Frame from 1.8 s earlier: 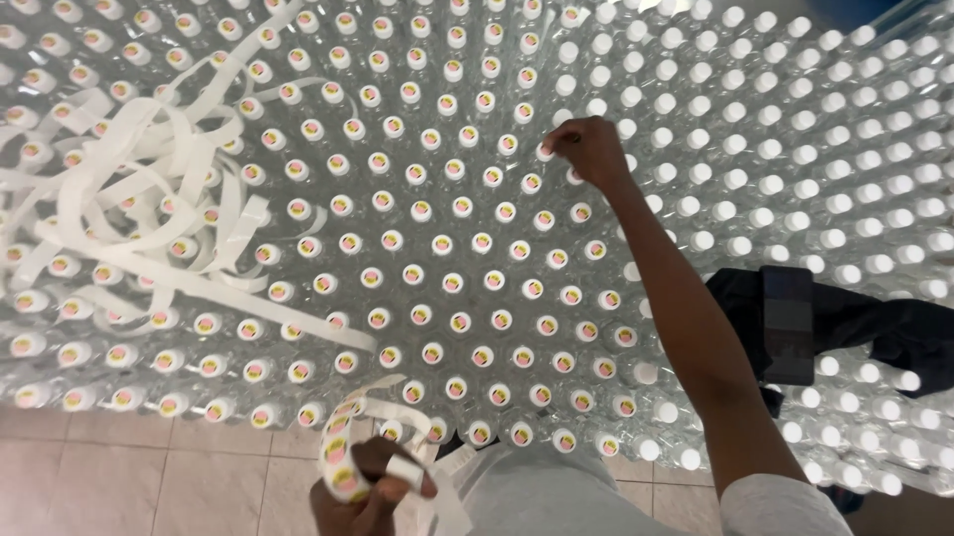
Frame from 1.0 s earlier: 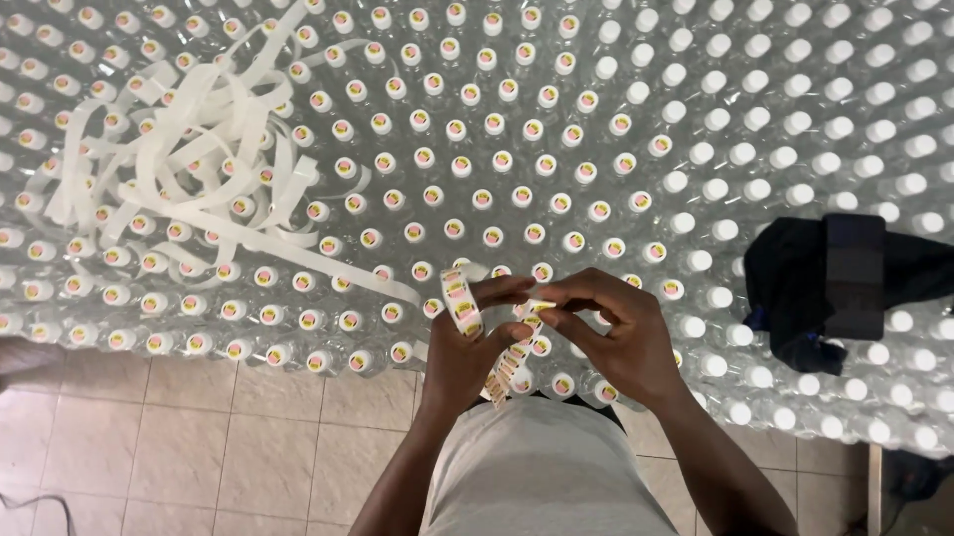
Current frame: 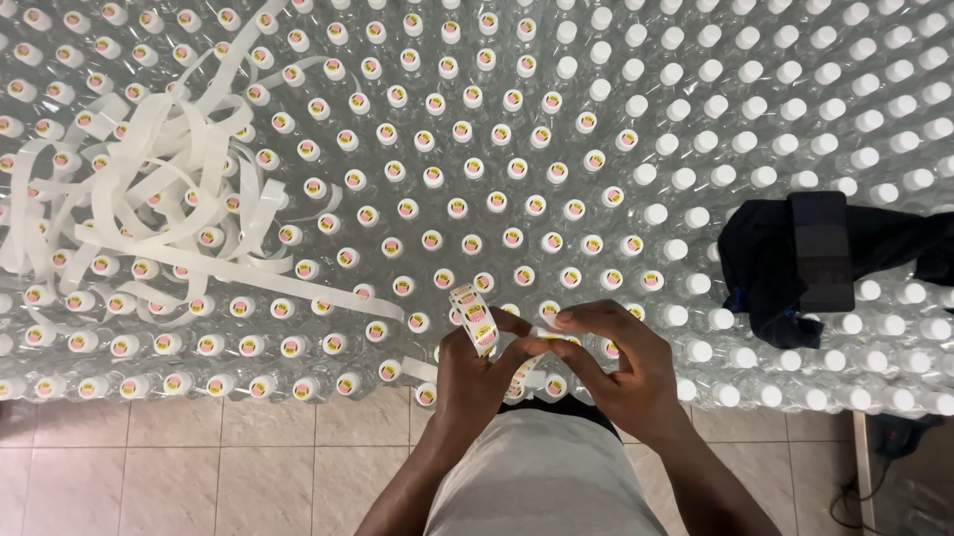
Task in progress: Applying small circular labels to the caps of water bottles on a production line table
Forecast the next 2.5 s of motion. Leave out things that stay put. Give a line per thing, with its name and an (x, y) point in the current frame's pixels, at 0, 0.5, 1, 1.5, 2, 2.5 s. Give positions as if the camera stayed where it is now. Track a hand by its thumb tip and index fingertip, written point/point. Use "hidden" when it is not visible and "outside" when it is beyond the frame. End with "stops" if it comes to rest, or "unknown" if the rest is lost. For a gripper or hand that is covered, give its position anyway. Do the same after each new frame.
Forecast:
strip of round pink and yellow labels: (475, 319) (497, 323) (498, 326) (518, 321) (523, 322) (524, 326)
left hand: (541, 345)/(531, 329) (555, 339)/(556, 334) (558, 339)/(547, 344) (576, 341)/(572, 325) (582, 343)/(567, 347) (580, 346)/(576, 323)
right hand: (553, 347)/(562, 318) (577, 338)/(590, 307) (582, 339)/(609, 289) (592, 341)/(619, 289) (596, 348)/(638, 292) (595, 340)/(632, 288)

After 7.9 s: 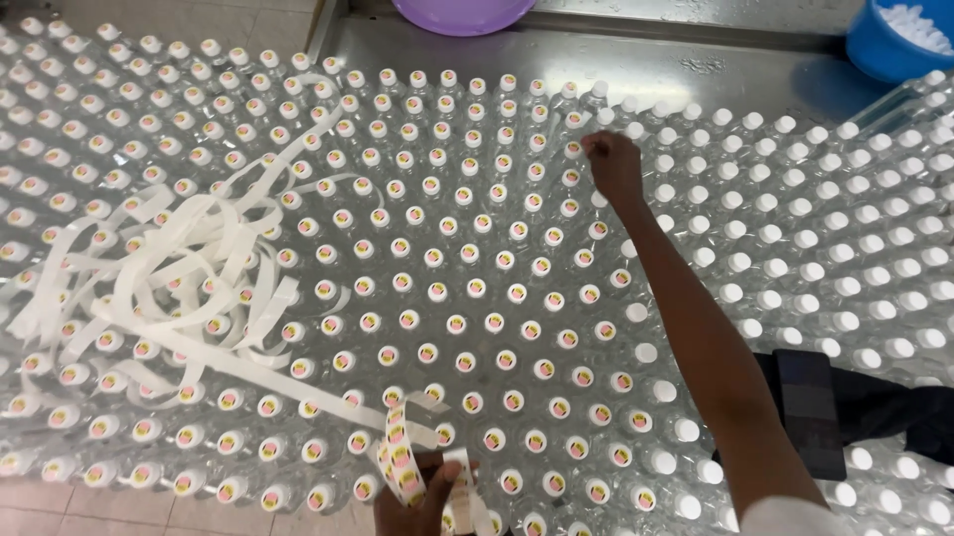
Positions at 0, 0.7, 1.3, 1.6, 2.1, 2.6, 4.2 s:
strip of round pink and yellow labels: (400, 459) (428, 473) (435, 502) (453, 508) (506, 489) (507, 488) (529, 484)
left hand: (449, 455)/(455, 459) (486, 492)/(485, 478) (500, 518)/(495, 510) (523, 533)/(508, 528) (563, 516)/(564, 502) (575, 522)/(550, 525) (592, 506)/(586, 498)
right hand: (578, 149)/(578, 155) (490, 510)/(481, 492) (524, 535)/(520, 528) outside/(541, 530) (583, 526)/(600, 489) outside/(622, 484) (618, 518)/(664, 477)

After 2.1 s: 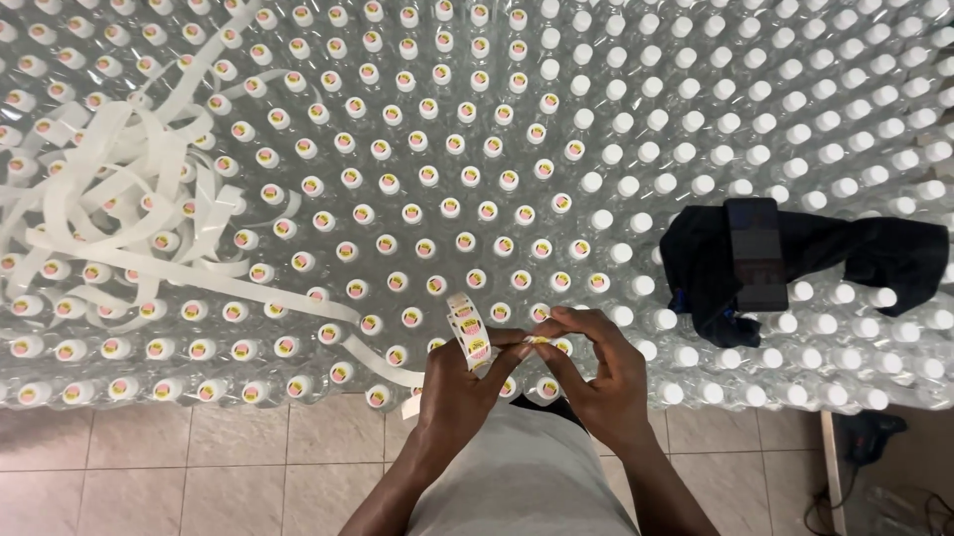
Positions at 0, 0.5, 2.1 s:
strip of round pink and yellow labels: (470, 331) (470, 329) (488, 320)
left hand: (525, 347)/(527, 339) (538, 354)/(517, 363) (551, 335)/(547, 334)
right hand: (542, 349)/(554, 313) (551, 356)/(571, 299) (572, 334)/(607, 280)

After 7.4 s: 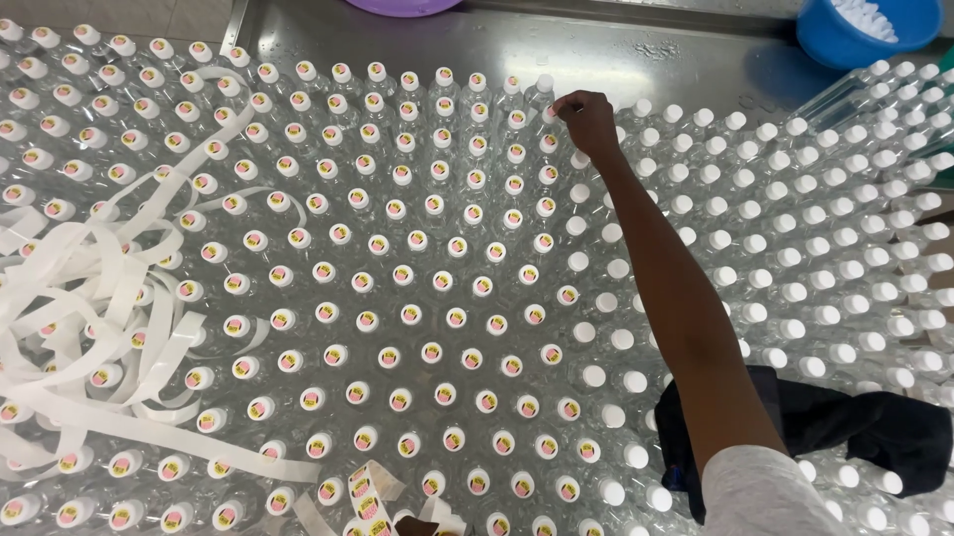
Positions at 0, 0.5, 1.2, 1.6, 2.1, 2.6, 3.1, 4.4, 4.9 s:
strip of round pink and yellow labels: hidden hidden (342, 492) (363, 515) outside outside outside outside outside
right hand: (559, 106)/(552, 110) (558, 108)/(562, 122) (502, 263)/(485, 258) outside outside outside outside outside outside

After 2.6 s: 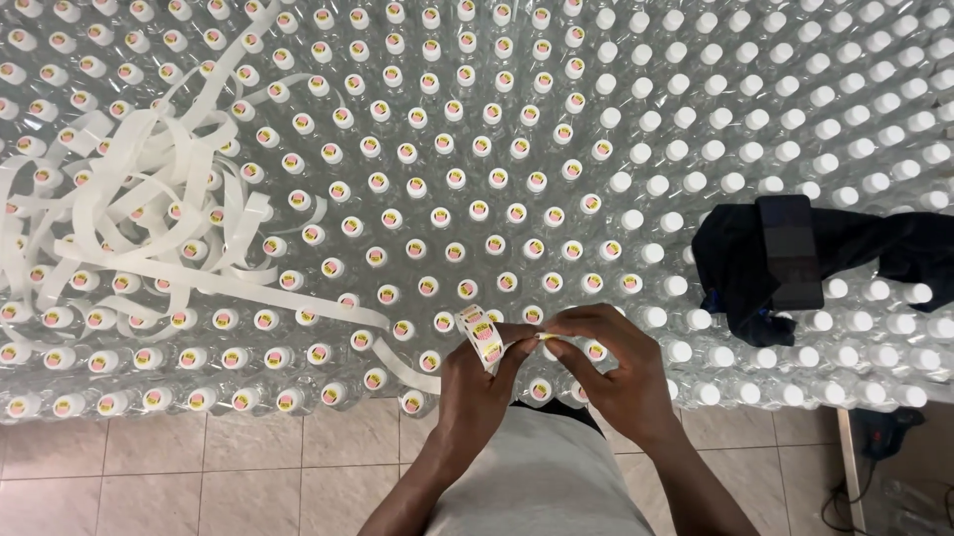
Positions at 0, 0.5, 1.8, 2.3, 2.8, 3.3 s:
strip of round pink and yellow labels: (484, 337) (490, 324) (496, 321) (501, 320) (503, 318) (508, 313)
left hand: (528, 338)/(536, 333) (545, 334)/(544, 330) (565, 340)/(546, 337) (568, 342)/(555, 337) (576, 344)/(551, 335) (567, 328)/(566, 329)
right hand: (550, 344)/(549, 324) (566, 329)/(566, 325) (582, 348)/(641, 279) (586, 342)/(631, 281) (589, 341)/(648, 282) (593, 324)/(636, 267)

